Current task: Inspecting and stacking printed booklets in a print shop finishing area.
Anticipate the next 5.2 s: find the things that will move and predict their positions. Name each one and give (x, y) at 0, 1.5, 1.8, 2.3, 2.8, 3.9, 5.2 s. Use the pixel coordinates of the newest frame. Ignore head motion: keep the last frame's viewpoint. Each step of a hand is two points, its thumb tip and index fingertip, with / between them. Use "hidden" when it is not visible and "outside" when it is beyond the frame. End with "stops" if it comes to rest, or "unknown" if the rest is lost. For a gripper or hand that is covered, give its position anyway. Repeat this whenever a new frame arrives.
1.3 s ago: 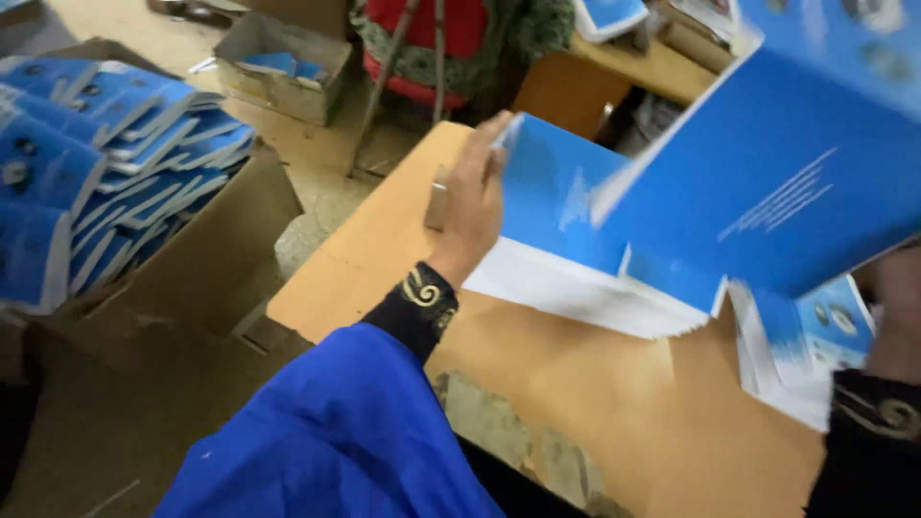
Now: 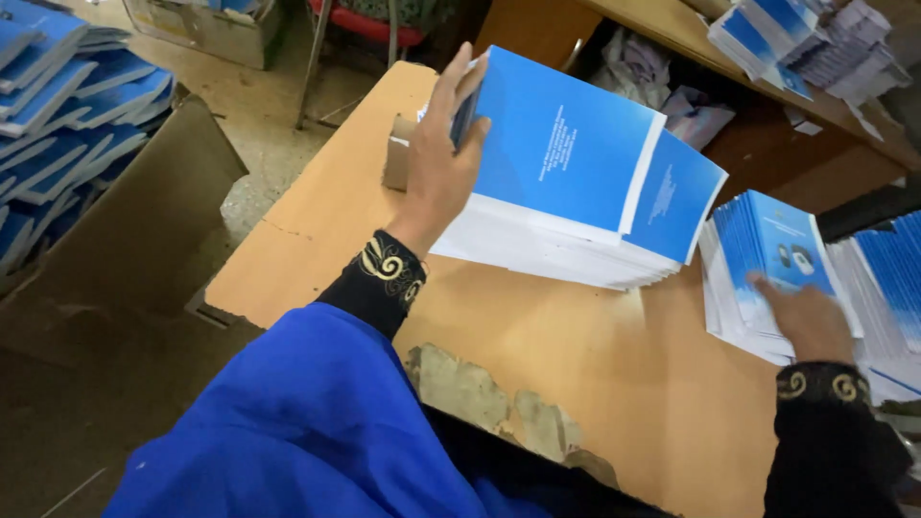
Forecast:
blue-covered booklet: (794, 256) (806, 266) (828, 314) outside (698, 425) (708, 373) (710, 407)
left hand: (484, 118)/(465, 48) (450, 176)/(462, 135) (550, 284)/(574, 253) (701, 465)/(757, 435) (635, 363)/(636, 312) (592, 343)/(602, 307) (701, 517)/(703, 448)
right hand: (747, 276)/(791, 302) (794, 310)/(800, 314) (850, 374)/(846, 376) (831, 505)/(817, 477) (692, 484)/(681, 463) (764, 439)/(778, 416) (708, 473)/(669, 410)

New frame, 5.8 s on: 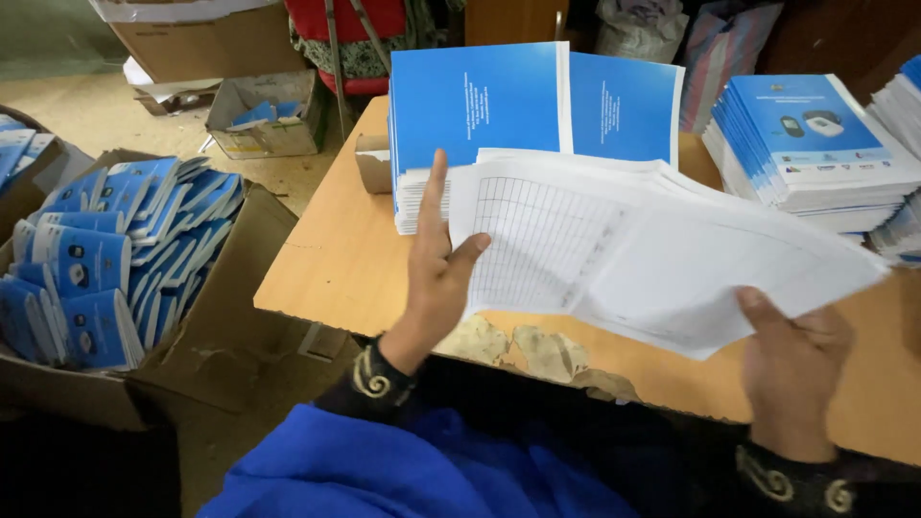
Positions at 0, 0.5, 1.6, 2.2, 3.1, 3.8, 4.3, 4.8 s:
blue-covered booklet: (640, 248) (633, 245) (665, 286) (668, 220) (619, 256) (606, 246) outside (608, 98)
left hand: (488, 233)/(450, 168) (521, 283)/(496, 301) (598, 272)/(622, 255) (632, 238)/(633, 215) (575, 249)/(589, 208) (550, 211)/(566, 182) (455, 125)/(469, 103) (468, 128)/(467, 103)
right hand: (737, 293)/(759, 270) (695, 308)/(706, 297) (733, 239)/(645, 248) (730, 130)/(789, 177) (773, 190)/(752, 203) (780, 177)/(761, 175) (742, 60)/(767, 19) (676, 41)/(708, 65)

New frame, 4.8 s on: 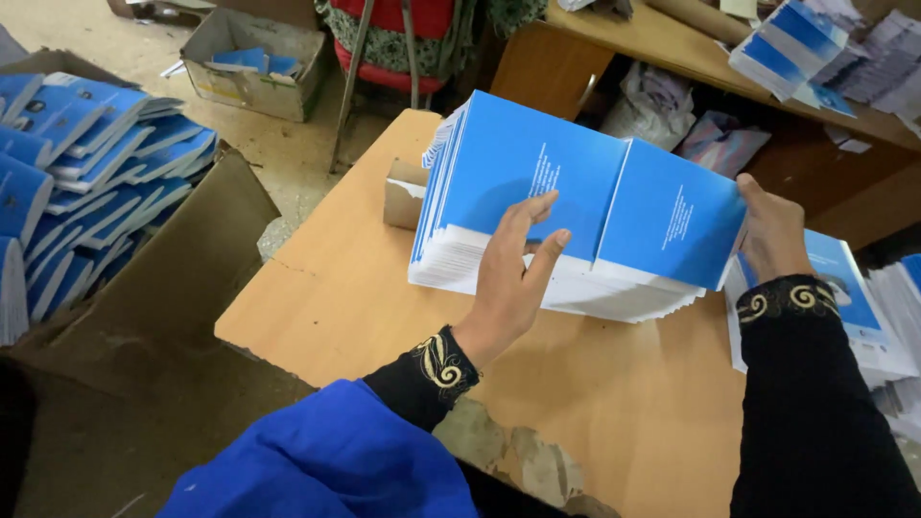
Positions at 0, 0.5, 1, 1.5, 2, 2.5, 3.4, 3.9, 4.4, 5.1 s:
blue-covered booklet: (842, 288) (842, 288) (825, 296) (767, 406) (763, 501) (707, 478) (683, 424) (737, 457) (688, 444) (695, 467)
left hand: (562, 233)/(557, 194) (565, 236)/(556, 196) (571, 239)/(566, 201) (689, 393)/(724, 390) (684, 445)/(735, 384) (644, 421)/(646, 360) (560, 388)/(575, 350) (605, 486)/(615, 419) outside outside
right hand: (741, 176)/(768, 213) (734, 175)/(749, 211) (777, 287)/(835, 283) (860, 504)/(840, 466) outside outside/(725, 487) (811, 496)/(811, 460) (735, 486)/(749, 472) outside/(674, 460) outside/(672, 497)

